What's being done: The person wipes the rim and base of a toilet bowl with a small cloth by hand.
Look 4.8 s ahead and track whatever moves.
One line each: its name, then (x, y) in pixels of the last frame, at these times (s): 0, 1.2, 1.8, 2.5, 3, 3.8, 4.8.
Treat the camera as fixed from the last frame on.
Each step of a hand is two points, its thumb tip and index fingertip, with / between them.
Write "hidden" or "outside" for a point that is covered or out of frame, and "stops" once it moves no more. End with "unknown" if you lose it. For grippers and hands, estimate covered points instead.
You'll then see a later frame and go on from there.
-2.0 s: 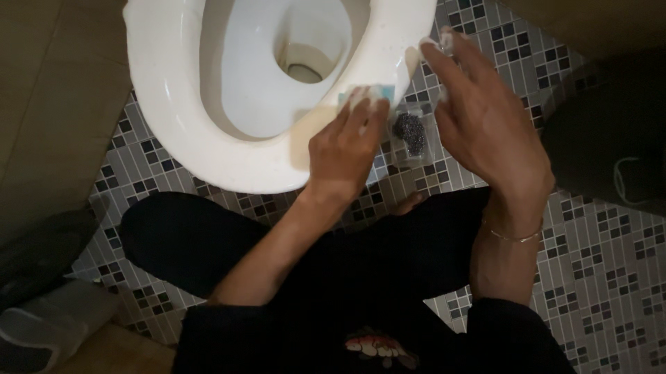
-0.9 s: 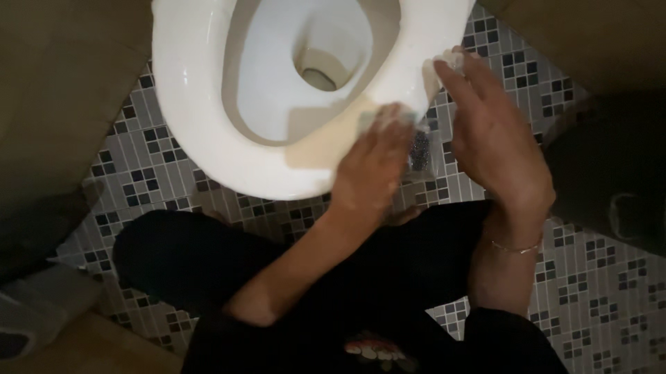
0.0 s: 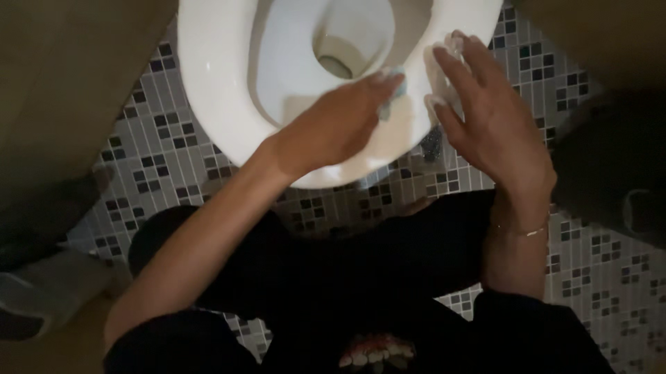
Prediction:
small light blue scrubbing cloth: (390, 91) (389, 95) (378, 84) (355, 130) (355, 129) (314, 139) (288, 74)
left hand: (376, 106)/(401, 75) (366, 110)/(395, 90) (373, 94)/(394, 75) (320, 128)/(363, 110) (317, 134)/(359, 118) (294, 134)/(322, 131) (282, 114)/(303, 86)
right hand: (434, 101)/(441, 49) (412, 127)/(430, 74) (409, 125)/(427, 75) (412, 125)/(430, 71) (412, 126)/(429, 71) (412, 121)/(423, 55) (383, 132)/(385, 66)

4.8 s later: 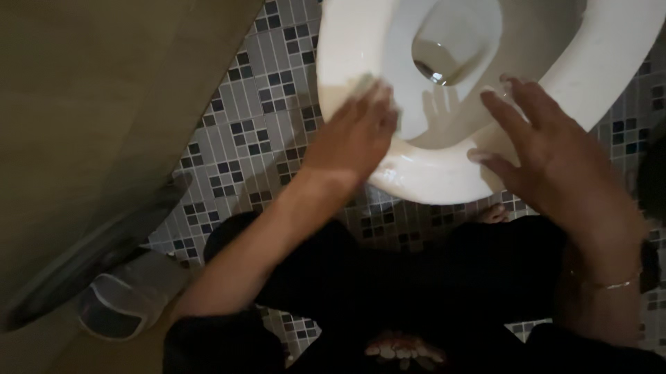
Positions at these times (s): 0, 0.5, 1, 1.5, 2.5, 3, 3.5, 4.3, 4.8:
small light blue scrubbing cloth: (373, 96) (376, 87) (380, 83) (374, 96) (428, 146) (451, 154) (459, 142) (478, 135) (487, 125)
left hand: (363, 136)/(386, 108) (376, 124)/(391, 109) (383, 118)/(405, 105) (380, 138)/(394, 122) (415, 173)/(434, 138) (440, 177)/(464, 149) (467, 170)/(465, 135) (478, 158)/(494, 130) (482, 153)/(500, 126)
right hand: (478, 161)/(490, 93) (477, 165)/(479, 95) (467, 157)/(474, 93) (474, 158)/(479, 92) (475, 159)/(500, 85) (499, 161)/(531, 83) (509, 160)/(541, 78) (531, 154)/(563, 80) (543, 143)/(568, 80)

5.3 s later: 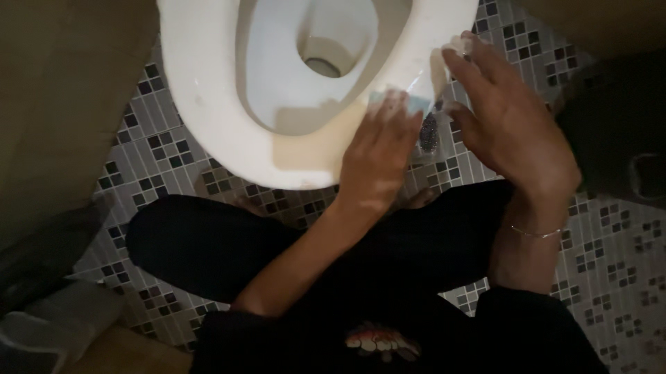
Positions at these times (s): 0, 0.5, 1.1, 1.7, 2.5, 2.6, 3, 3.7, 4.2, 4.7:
small light blue scrubbing cloth: (400, 106) (394, 109) (374, 123) (365, 153) (327, 176) (339, 176) (332, 177) (307, 163) (310, 158) (325, 147)
left hand: (404, 136)/(418, 108) (397, 142)/(411, 113) (370, 150)/(386, 124) (370, 176)/(383, 156) (336, 201)/(342, 187) (352, 197)/(357, 183) (344, 198)/(346, 183) (315, 183)/(323, 169) (326, 186)/(334, 155) (332, 167)/(339, 137)
right hand: (450, 111)/(448, 51) (459, 102)/(446, 53) (455, 92)/(441, 54) (423, 107)/(432, 47) (430, 117)/(442, 52) (425, 118)/(434, 55) (420, 121)/(426, 57) (418, 125)/(431, 59) stops

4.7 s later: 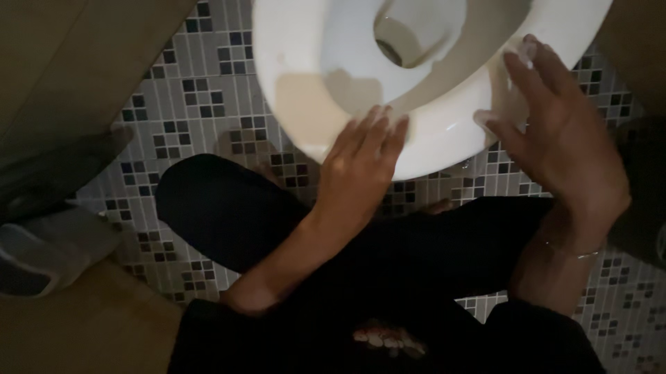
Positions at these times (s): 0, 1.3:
small light blue scrubbing cloth: (382, 124) (345, 124)
left hand: (383, 146)/(401, 116) (341, 136)/(360, 126)
right hand: (482, 122)/(514, 54) (408, 145)/(418, 84)

